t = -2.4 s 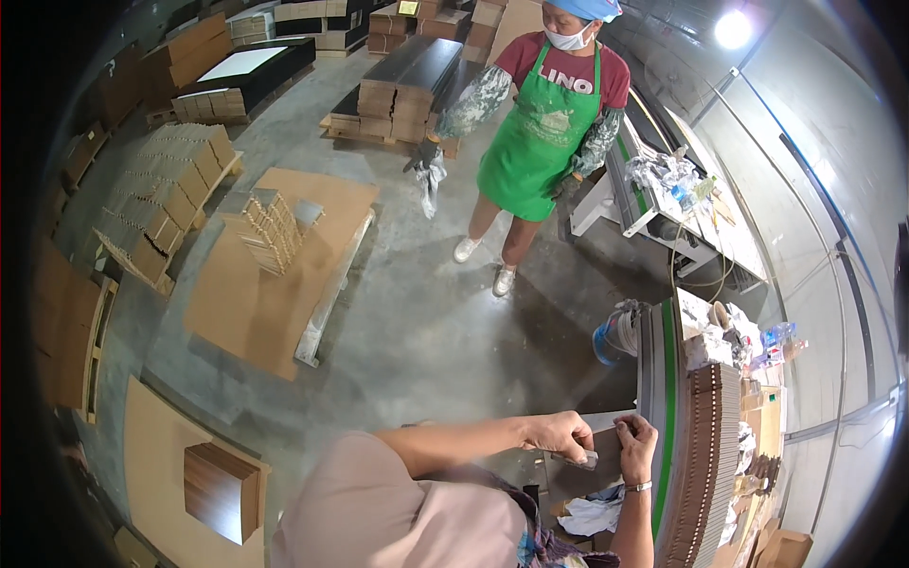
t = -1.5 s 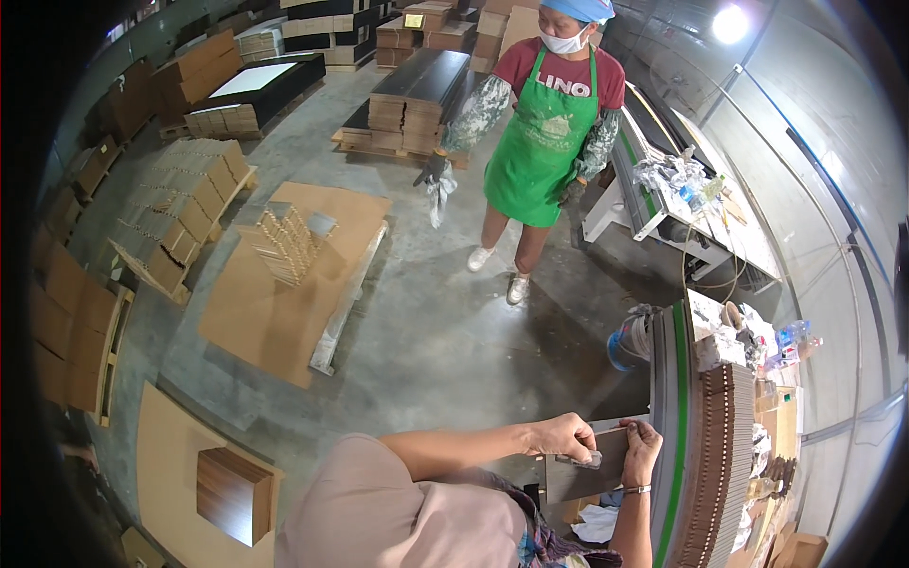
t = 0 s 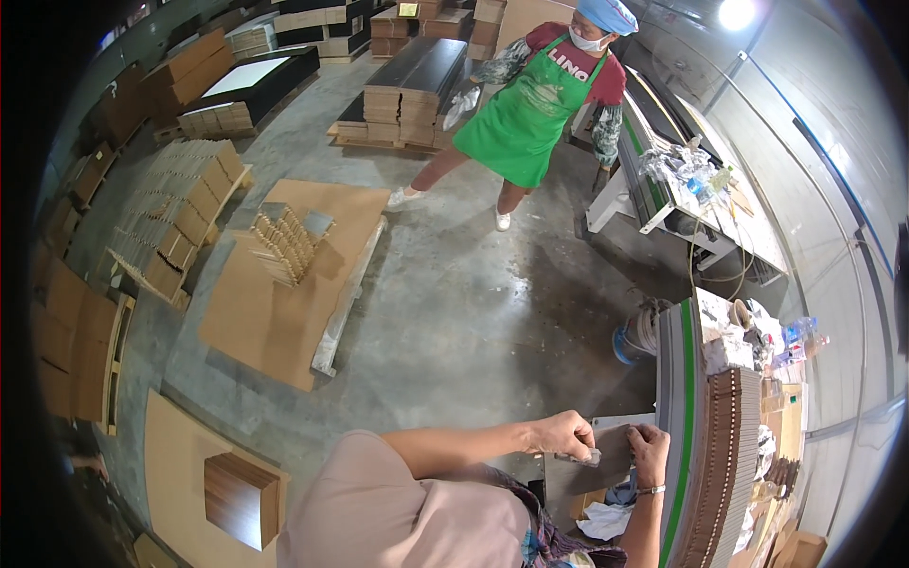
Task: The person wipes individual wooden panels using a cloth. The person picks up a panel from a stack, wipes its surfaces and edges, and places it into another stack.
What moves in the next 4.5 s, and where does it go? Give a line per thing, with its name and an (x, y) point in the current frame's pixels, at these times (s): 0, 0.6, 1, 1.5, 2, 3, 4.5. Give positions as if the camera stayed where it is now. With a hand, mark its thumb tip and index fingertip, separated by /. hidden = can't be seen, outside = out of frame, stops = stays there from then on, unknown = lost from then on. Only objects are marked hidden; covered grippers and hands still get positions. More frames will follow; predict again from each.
small gray sanding block: (585, 457) (585, 451) (585, 454) (586, 452) (579, 434) (580, 457) (554, 438)
gray wooden panel with dowels: (589, 463) (587, 459) (588, 459) (589, 457) (590, 442) (601, 456) (581, 474)
left hand: (584, 459)/(590, 453) (584, 454)/(591, 448) (584, 455)/(591, 450) (583, 455)/(590, 449) (584, 438)/(588, 434) (590, 456)/(594, 453) (553, 425)/(561, 433)
right hand: (631, 429)/(627, 429) (631, 424)/(628, 427) (632, 428)/(630, 429) (641, 423)/(638, 429) (642, 455)/(642, 450) (608, 476)/(605, 464) (585, 492)/(585, 478)

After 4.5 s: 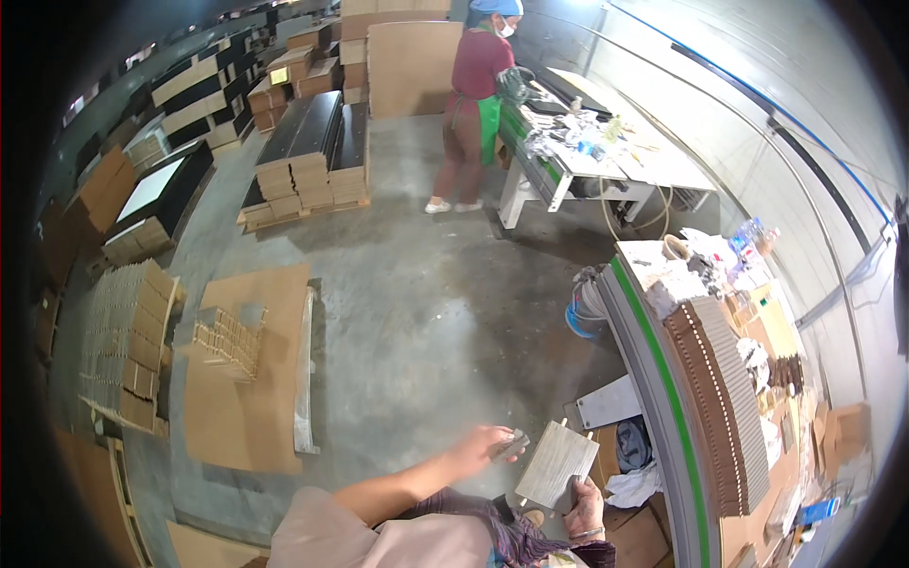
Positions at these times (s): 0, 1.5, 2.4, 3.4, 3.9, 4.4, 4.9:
small gray sanding block: (513, 444) hidden (646, 489) (700, 513) (719, 483) (734, 482) (773, 510)
gray wooden panel with dowels: (557, 467) (564, 498) (659, 507) (743, 560) stops
gray wooden panel with dowels: hidden hidden hidden (755, 502) (755, 502) (753, 516) (783, 527)
left hand: (505, 433)/(518, 437) (356, 407)/(351, 414) (654, 482)/(657, 481) (710, 506)/(700, 507) (726, 476)/(720, 482) (743, 474)/(734, 481) (782, 505)/(771, 507)
right hand: (576, 479)/(571, 466) (580, 513)/(577, 505) (657, 525)/(660, 505) (743, 561)/(752, 558) (747, 502)/(741, 502) (740, 527)/(738, 524) (766, 539)/(759, 523)

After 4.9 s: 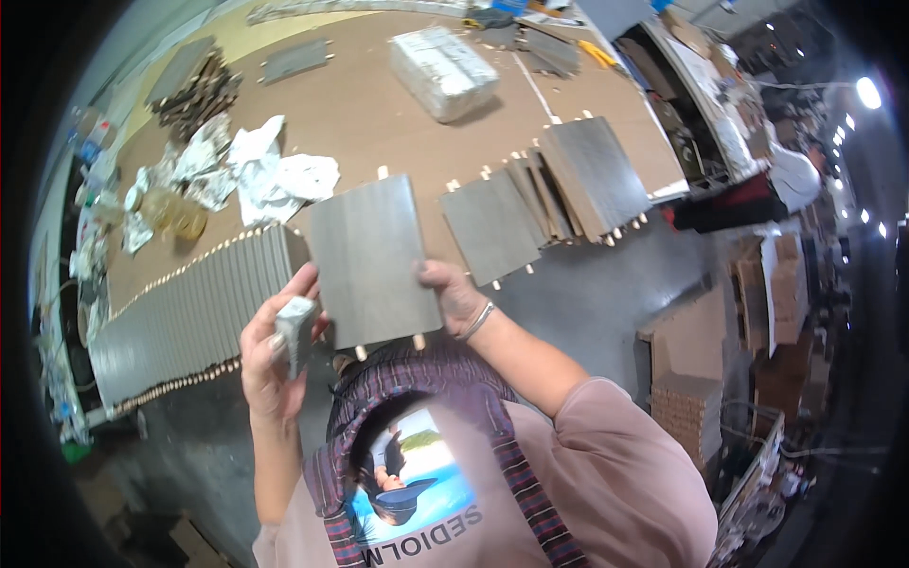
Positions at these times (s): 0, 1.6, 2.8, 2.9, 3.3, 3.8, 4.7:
small gray sanding block: (295, 334) (299, 237) (222, 224) (239, 233) (374, 307) (279, 291) (315, 263)
gray wooden panel with dowels: (374, 263) (321, 303) (317, 287) (329, 271) (340, 223) (348, 236) (327, 282)
left hand: (277, 335)/(307, 291) (309, 273)/(294, 229) (233, 223)/(217, 203) (246, 237)/(227, 213) (363, 317)/(350, 281) (283, 313)/(270, 271) (300, 257)/(311, 233)
right hand: (411, 264)/(367, 258) (357, 222)/(304, 241) (378, 285)/(326, 256) (392, 242)/(336, 238) (425, 171)/(352, 171) (406, 188)/(362, 198) (376, 220)/(317, 245)

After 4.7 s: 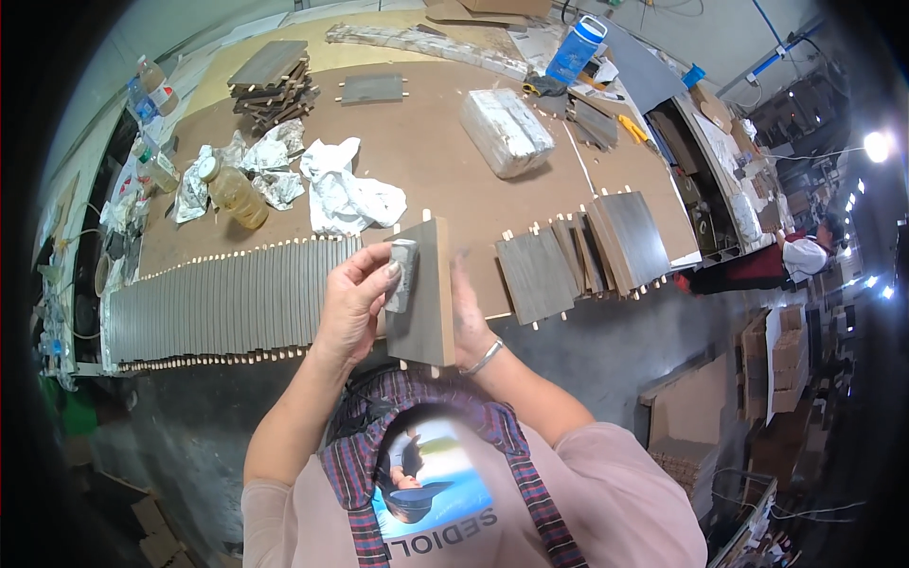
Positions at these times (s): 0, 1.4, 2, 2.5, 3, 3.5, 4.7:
small gray sanding block: (401, 275) (349, 300) (335, 317) (341, 326) (381, 288) (371, 302) (387, 249)
gray wooden panel with dowels: (419, 291) (519, 251) (538, 272) stops
gray wooden panel with dowels: hidden (368, 286) (365, 290) (448, 268) (456, 272) (461, 255) (445, 299)
left hand: (391, 266)/(399, 249) (352, 312)/(343, 279) (343, 325)/(333, 294) (342, 329)/(336, 299) (383, 297)/(378, 268) (368, 318)/(369, 283) (385, 250)/(369, 225)
right hand: (458, 251)/(396, 261) (485, 253)/(518, 214) (352, 279)/(367, 248) (473, 250)/(463, 252) (491, 232)/(431, 224) (493, 215)/(434, 208) (481, 278)/(413, 269)

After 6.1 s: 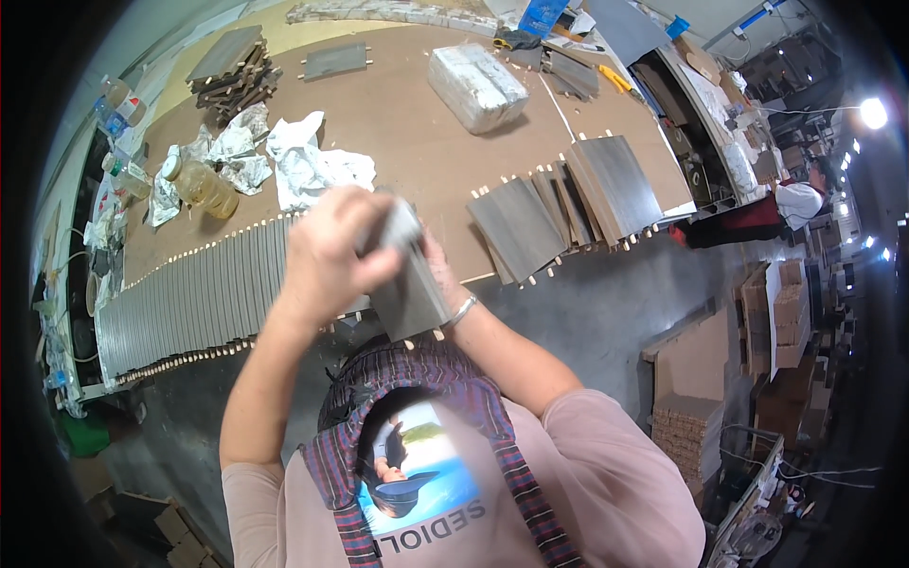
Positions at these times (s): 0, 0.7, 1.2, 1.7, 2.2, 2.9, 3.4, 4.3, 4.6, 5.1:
small gray sanding block: (398, 230) (389, 296) (319, 264) (243, 221) (217, 339) (203, 387) (294, 347) (378, 201) (281, 220) (287, 267)
gray wooden panel with dowels: (402, 277) (414, 263) (377, 259) (370, 266) (235, 274) (252, 382) (309, 254) (379, 266) (458, 219) (517, 220)
left hand: (385, 245)/(381, 206) (381, 312)/(379, 264) (315, 270)/(316, 243) (260, 238)/(250, 205) (215, 347)/(205, 316) (202, 406)/(193, 382) (292, 359)/(269, 322) (378, 215)/(353, 177) (291, 223)/(277, 203) (290, 273)/(281, 253)
right hand: (414, 213)/(367, 234) (442, 186)/(438, 200) (394, 230)/(390, 212) (386, 236)/(374, 214) (289, 241)/(285, 233) (229, 364)/(223, 353) (323, 239)/(314, 219) (377, 259)/(385, 221) (479, 224)/(499, 190) (441, 234)/(450, 207)

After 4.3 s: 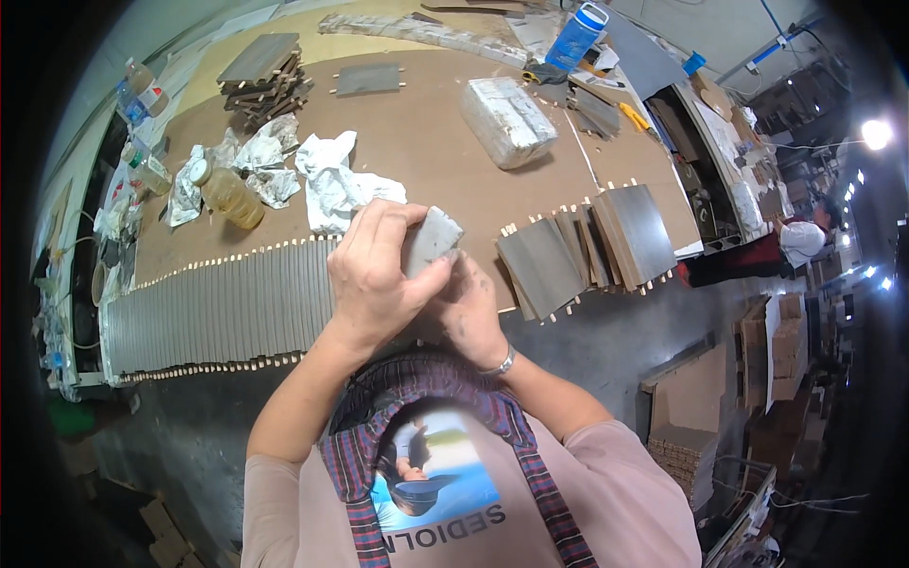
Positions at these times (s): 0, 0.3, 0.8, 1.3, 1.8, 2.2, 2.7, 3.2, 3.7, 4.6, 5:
small gray sanding block: (432, 240) (324, 243) (325, 289) (327, 322) (393, 322) (415, 330) (392, 280) (370, 303) (463, 316) (350, 242) (363, 278)
gray wooden panel with dowels: (419, 298) (493, 256) (545, 260) stops
gray wooden panel with dowels: (418, 285) (418, 285) (418, 285) (419, 274) (453, 302) (473, 316) (500, 285) (520, 286) (473, 309) (469, 325) (444, 312)
left hand: (430, 253)/(409, 213) (334, 247)/(320, 225) (327, 296)/(319, 274) (328, 326)/(319, 303) (383, 313)/(396, 290) (404, 335)/(408, 297) (386, 273)/(390, 252) (365, 312)/(371, 280) (442, 324)/(456, 294) (360, 246)/(346, 231) (350, 265)/(364, 250)
right hand: (419, 293)/(429, 255) (513, 264)/(532, 232) (473, 268)/(483, 243) (386, 301)/(408, 244) (434, 285)/(409, 271) (448, 285)/(445, 260) (489, 247)/(446, 243) (531, 233)/(461, 218) (469, 258)/(413, 263) (480, 283)/(423, 276) (462, 264)/(438, 259)

